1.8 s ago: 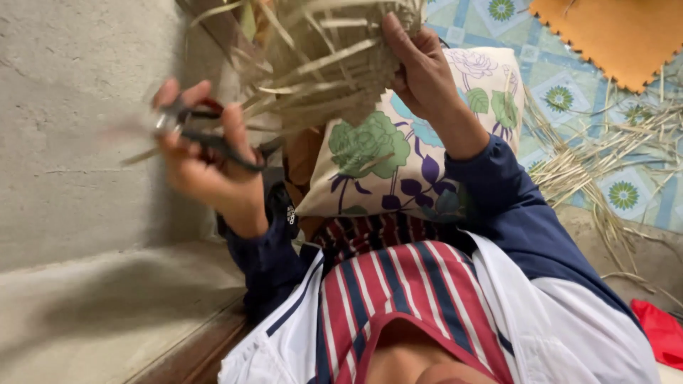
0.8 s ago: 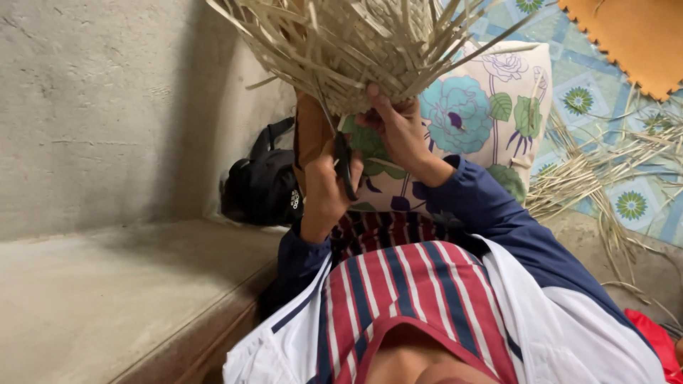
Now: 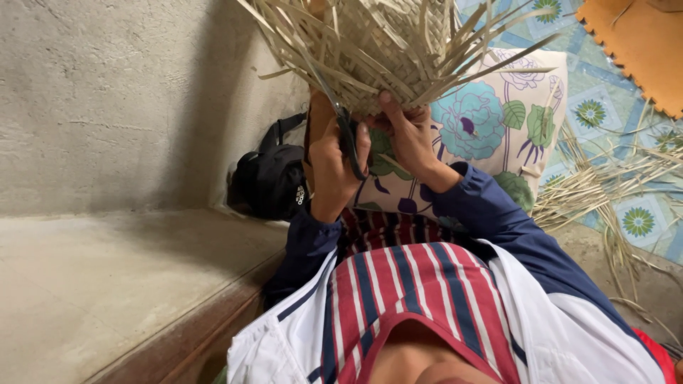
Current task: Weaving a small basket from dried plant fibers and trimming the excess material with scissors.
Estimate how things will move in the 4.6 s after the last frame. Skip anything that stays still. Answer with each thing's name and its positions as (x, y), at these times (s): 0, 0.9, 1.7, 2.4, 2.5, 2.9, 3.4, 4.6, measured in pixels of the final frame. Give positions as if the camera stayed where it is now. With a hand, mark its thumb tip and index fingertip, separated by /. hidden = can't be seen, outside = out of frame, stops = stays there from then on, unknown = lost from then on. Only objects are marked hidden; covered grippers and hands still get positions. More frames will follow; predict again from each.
small woven basket: (379, 53) (382, 53) (375, 45) (398, 42) (398, 40) (414, 38) (404, 26) (363, 63)
black-handled scissors: (340, 117) (366, 145) (356, 125) (424, 162) (424, 165) (424, 162) (431, 162) (451, 164)
left hand: (368, 125)/(359, 139) (386, 166)/(372, 184) (384, 145)/(372, 155) (400, 175)/(411, 150) (402, 166)/(409, 152) (392, 163)/(395, 154) (403, 183)/(406, 172) (547, 375)/(618, 346)
right hand: (384, 95)/(374, 100) (395, 89)/(385, 131) (374, 97)/(373, 98) (443, 74)/(431, 66) (444, 73)/(436, 70) (482, 20)/(416, 43) (415, 12)/(431, 38) (417, 61)/(421, 30)

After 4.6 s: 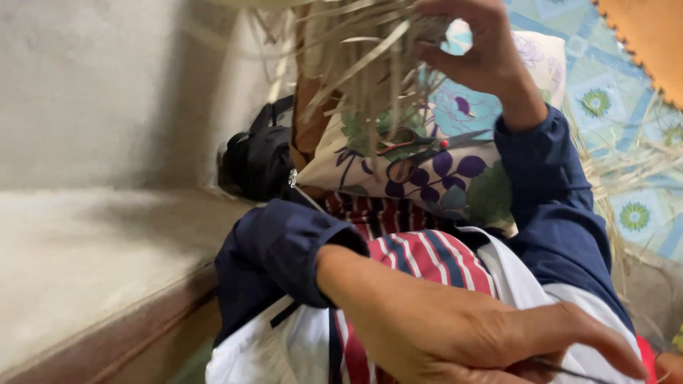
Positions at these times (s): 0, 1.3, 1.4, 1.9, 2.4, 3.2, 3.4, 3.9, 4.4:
small woven basket: (357, 48) (441, 14) (454, 15) (399, 10) (412, 42) (443, 53) (435, 54) (411, 41) (433, 35)
thin metal weaving tool: (555, 369) (423, 96) hidden hidden hidden (412, 107) (396, 96) (348, 60) hidden
left hand: (519, 382)/(593, 355) (430, 101)/(433, 72) (445, 111)/(451, 97) (429, 198)/(437, 186) (380, 186)/(383, 168) (440, 98)/(438, 82) (435, 100)/(421, 90) (383, 83)/(382, 88) (395, 64)/(406, 55)
right hand: (414, 48)/(418, 14) outside outside (483, 42)/(478, 21) (488, 66)/(460, 64) (446, 84)/(454, 53) (430, 79)/(429, 58) (442, 23)/(432, 19) (449, 39)/(461, 36)

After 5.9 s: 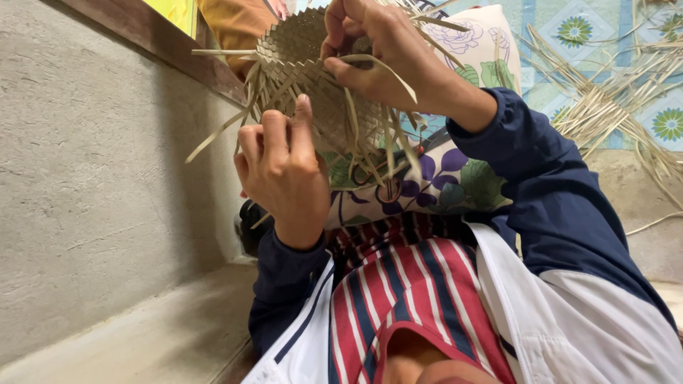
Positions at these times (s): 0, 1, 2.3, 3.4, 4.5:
small woven basket: (326, 83) (322, 78) (316, 85) (347, 82) (346, 82)
left hand: (295, 127)/(302, 98) (307, 122)/(308, 92) (325, 129)/(322, 106) (344, 134)/(355, 93) (336, 132)/(348, 98)
right hand: (333, 65)/(335, 39) (334, 85)/(335, 55) (357, 120)/(354, 118) (410, 85)/(418, 93) (394, 94)/(398, 93)

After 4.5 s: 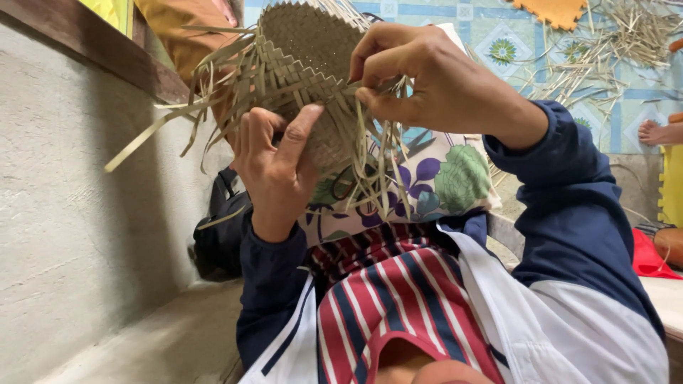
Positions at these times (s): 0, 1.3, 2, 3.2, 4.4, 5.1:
small woven basket: (315, 87) (287, 103) (288, 105) (287, 118) (288, 110) (287, 102)
thin metal weaving tool: hidden (267, 106) (268, 116) (261, 116) (258, 125) (265, 110)
left hand: (304, 139)/(317, 104) (273, 116)/(278, 108) (274, 126)/(278, 120) (281, 110)/(276, 65) (287, 111)/(263, 62) (279, 104)/(255, 55)
right hand: (365, 100)/(369, 100) (294, 105)/(304, 103) (293, 114)/(297, 108) (284, 82)/(281, 73) (290, 88)/(292, 84) (279, 103)/(287, 96)

